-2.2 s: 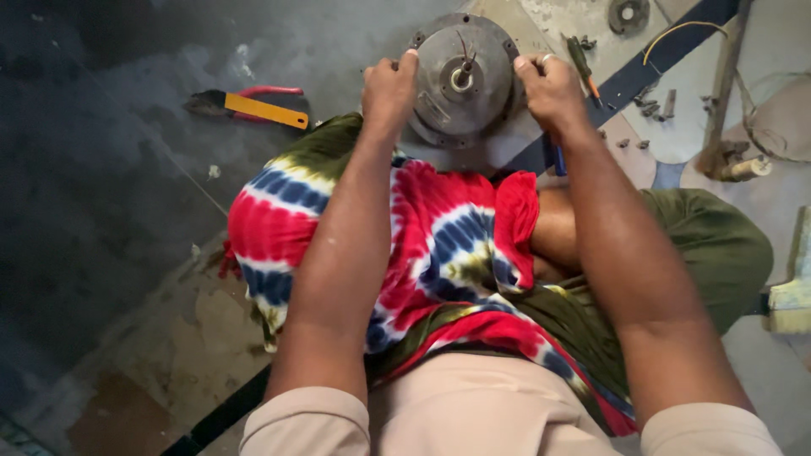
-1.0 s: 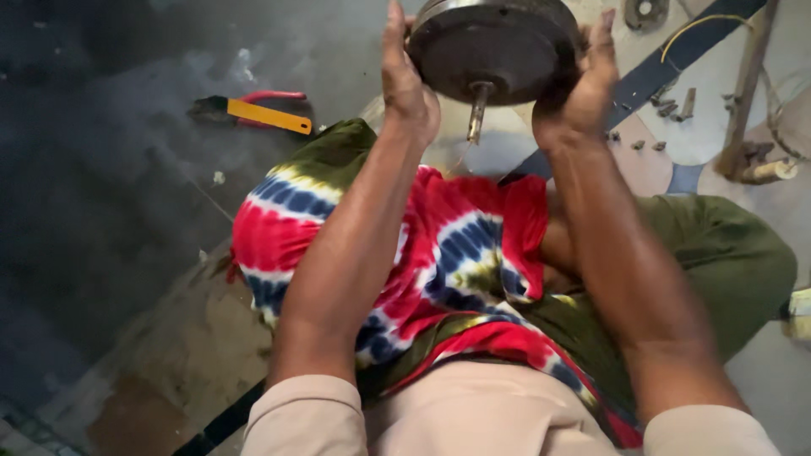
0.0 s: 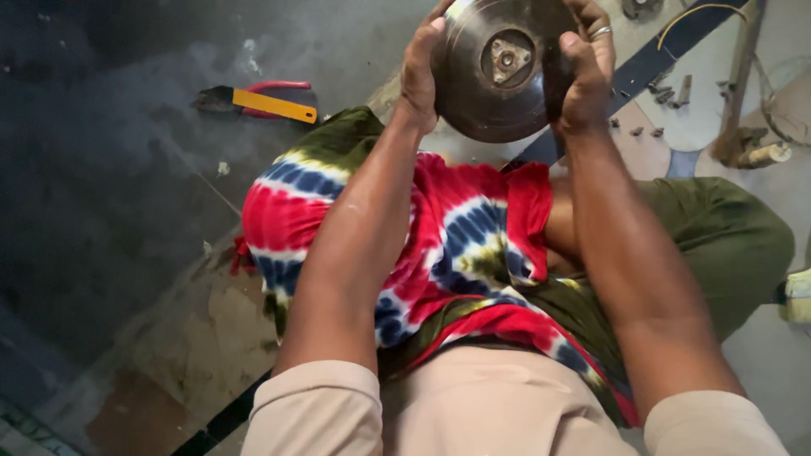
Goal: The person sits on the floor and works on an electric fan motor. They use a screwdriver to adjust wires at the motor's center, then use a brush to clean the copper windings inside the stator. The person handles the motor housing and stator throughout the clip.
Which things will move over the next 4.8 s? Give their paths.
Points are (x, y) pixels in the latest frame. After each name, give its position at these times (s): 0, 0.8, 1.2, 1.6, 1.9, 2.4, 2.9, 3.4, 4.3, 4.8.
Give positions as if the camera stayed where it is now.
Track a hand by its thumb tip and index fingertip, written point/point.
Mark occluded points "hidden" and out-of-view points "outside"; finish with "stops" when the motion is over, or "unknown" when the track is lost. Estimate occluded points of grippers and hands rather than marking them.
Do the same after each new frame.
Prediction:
dark motor housing with copper-wound stator: (502, 66) (505, 62) (503, 67) (503, 70) (504, 65) (505, 69) (505, 68) (512, 71) (502, 58) (516, 57)
left hand: (436, 24)/outside (435, 15)/outside (438, 17)/outside (442, 19)/(456, 3) (439, 12)/(459, 4) (449, 15)/outside (447, 18)/(462, 7) (452, 13)/outside (448, 6)/(451, 23) (453, 1)/(464, 9)
right hand: (569, 40)/outside (571, 29)/(569, 4) (570, 31)/(567, 12) (558, 33)/(561, 13) (564, 27)/(565, 3) (559, 25)/(560, 3) (558, 34)/(559, 13) (563, 25)/(567, 1) (566, 22)/(569, 23) (587, 9)/(586, 18)

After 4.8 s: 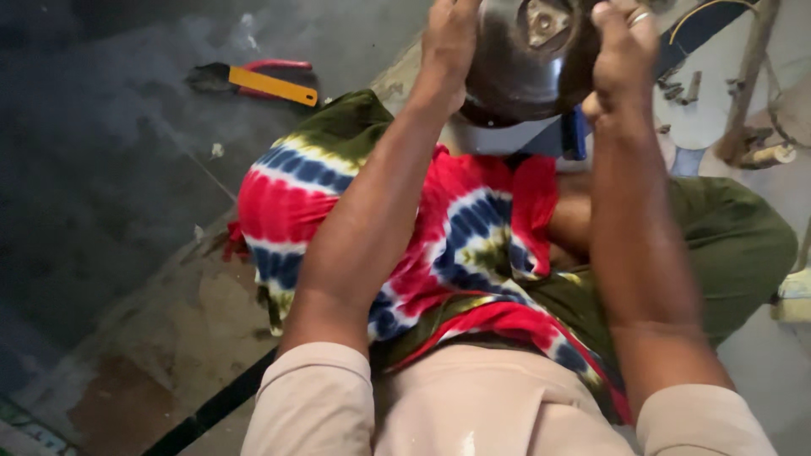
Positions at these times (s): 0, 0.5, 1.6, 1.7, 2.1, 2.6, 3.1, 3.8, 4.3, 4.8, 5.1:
dark motor housing with copper-wound stator: (532, 48) (556, 39) (548, 65) (545, 54) (534, 27) (540, 23) (545, 18) (559, 39) (570, 61) (570, 54) outside
round motor cover with rotor ring: hidden (496, 116) hidden hidden hidden hidden hidden hidden hidden hidden (605, 21)
left hand: outside outside (462, 24)/(530, 7) (454, 25)/(523, 2) (435, 14)/outside (437, 9)/outside (441, 10)/outside (466, 35)/(527, 14) (474, 64)/(538, 47) (465, 61)/(525, 35) (379, 18)/outside
right hand: (609, 0)/(607, 10) (625, 11)/(627, 2) (552, 140)/(531, 142) (562, 137)/(568, 124) (593, 80)/(618, 60) (571, 78)/(557, 66) (578, 57)/(550, 49) (586, 51)/(556, 47) (593, 47)/(563, 47) (588, 47)/(558, 50) (608, 34)/(580, 39)

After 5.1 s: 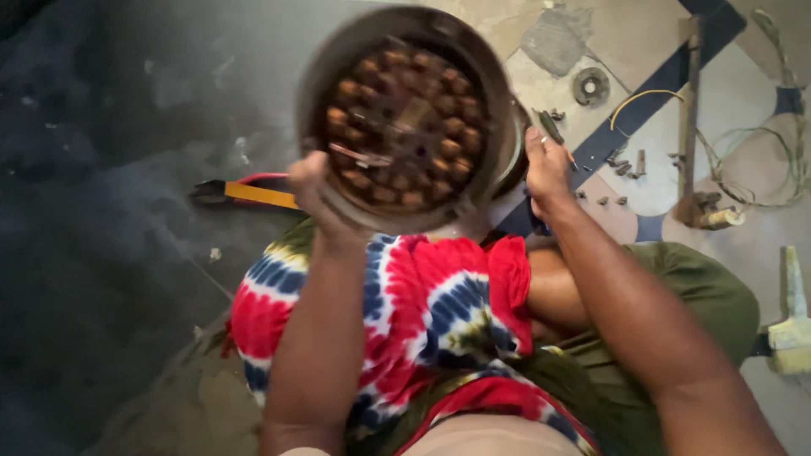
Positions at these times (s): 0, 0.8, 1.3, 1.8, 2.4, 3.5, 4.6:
dark motor housing with copper-wound stator: (405, 120) (363, 82) (367, 82) (371, 97) (450, 157) (460, 165) (460, 164)
round motor cover with rotor ring: (512, 146) (572, 14) (571, 23) (554, 82) stops
left hand: (316, 163)/(362, 125) (291, 119)/(326, 61) (296, 118)/(333, 64) (298, 128)/(334, 79) (386, 151)/(435, 137) (395, 147)/(426, 153) (395, 139)/(386, 137)
right hand: (537, 130)/(515, 134) (612, 53)/(590, 53) (604, 64)/(586, 65) (606, 72)/(598, 75) (521, 154)/(503, 166) (518, 155)/(508, 163) (512, 174)/(526, 177)

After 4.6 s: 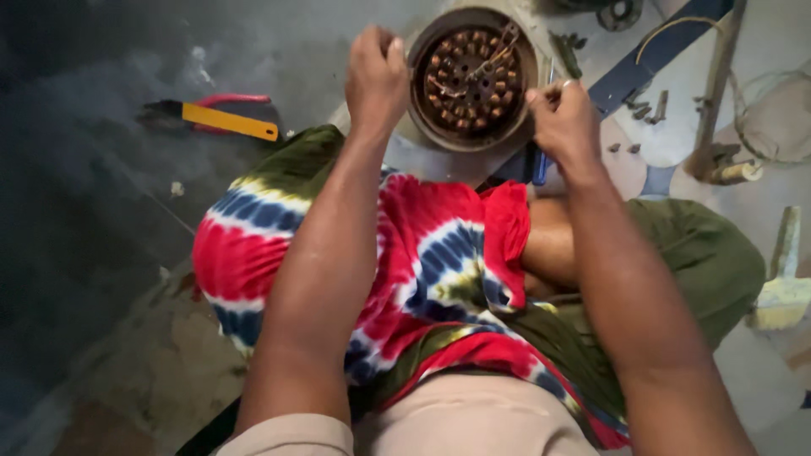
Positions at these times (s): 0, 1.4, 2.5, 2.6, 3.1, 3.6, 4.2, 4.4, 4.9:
dark motor housing with copper-wound stator: (471, 79) (466, 86) (453, 76) (470, 69) stops
left hand: (401, 39)/(391, 37) (380, 26)/(361, 26) (303, 35)/(304, 36) (303, 34)/(304, 36) (295, 30)/(294, 37) (317, 37)/(307, 39) (349, 34)/(334, 18) (352, 29)/(339, 11) (370, 35)/(352, 20)
right hand: (528, 93)/(542, 98) (483, 81)/(490, 63) (472, 91)/(472, 71) (484, 89)/(481, 68) (629, 56)/(648, 39) (608, 49)/(619, 35) (578, 53)/(583, 43) (572, 53)/(576, 44) (555, 55)/(563, 45)

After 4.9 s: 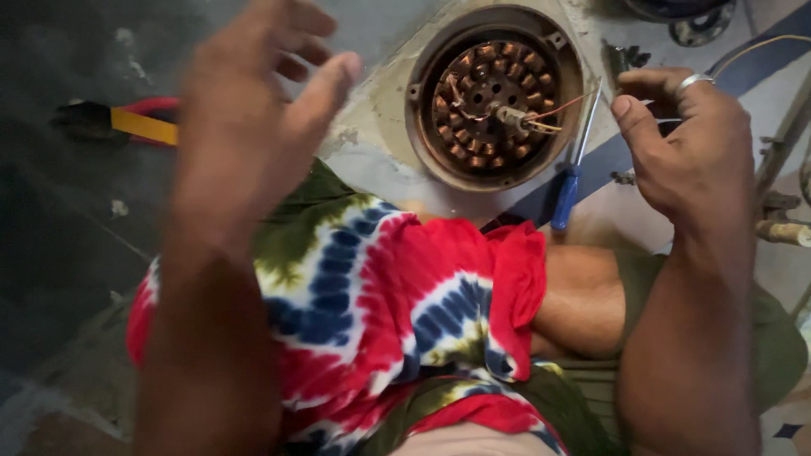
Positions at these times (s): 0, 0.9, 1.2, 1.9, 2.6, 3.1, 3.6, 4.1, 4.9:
left hand: (356, 64)/(328, 29) (409, 142)/(366, 153) (414, 142)/(368, 129) (372, 133)/(368, 112) (368, 138)/(370, 110) (521, 161)/(530, 141) (566, 133)/(552, 118) (513, 109)/(507, 93) (474, 80)/(431, 62)
right hand: (620, 101)/(632, 81) (582, 112)/(593, 86) (601, 107)/(608, 88) (655, 204)/(645, 189) outside outside outside outside outside

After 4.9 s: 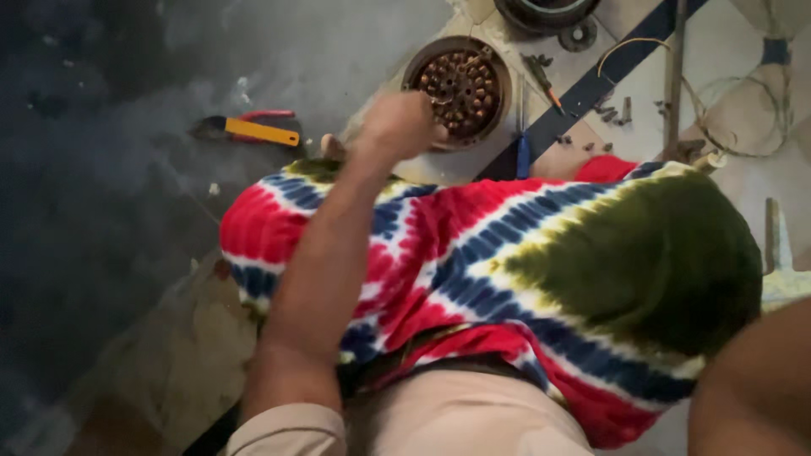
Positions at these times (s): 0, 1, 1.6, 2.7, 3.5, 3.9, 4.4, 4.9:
pale yellow paintbrush: (781, 281) (781, 281) (781, 281) (781, 281) (532, 33) (498, 16) (500, 11) (505, 48)
left hand: (438, 133)/(415, 131) (395, 109)/(385, 99) (434, 118)/(418, 105) (394, 101)/(396, 94) (419, 133)/(389, 77) (413, 140)/(388, 69) stops
right hand: (745, 148)/(754, 133) (571, 47)/(573, 31) (587, 66)/(591, 61) (711, 253)/(724, 249) (533, 45)/(544, 44) (493, 27)/(503, 24) (495, 30)/(503, 24) (498, 60)/(502, 54)

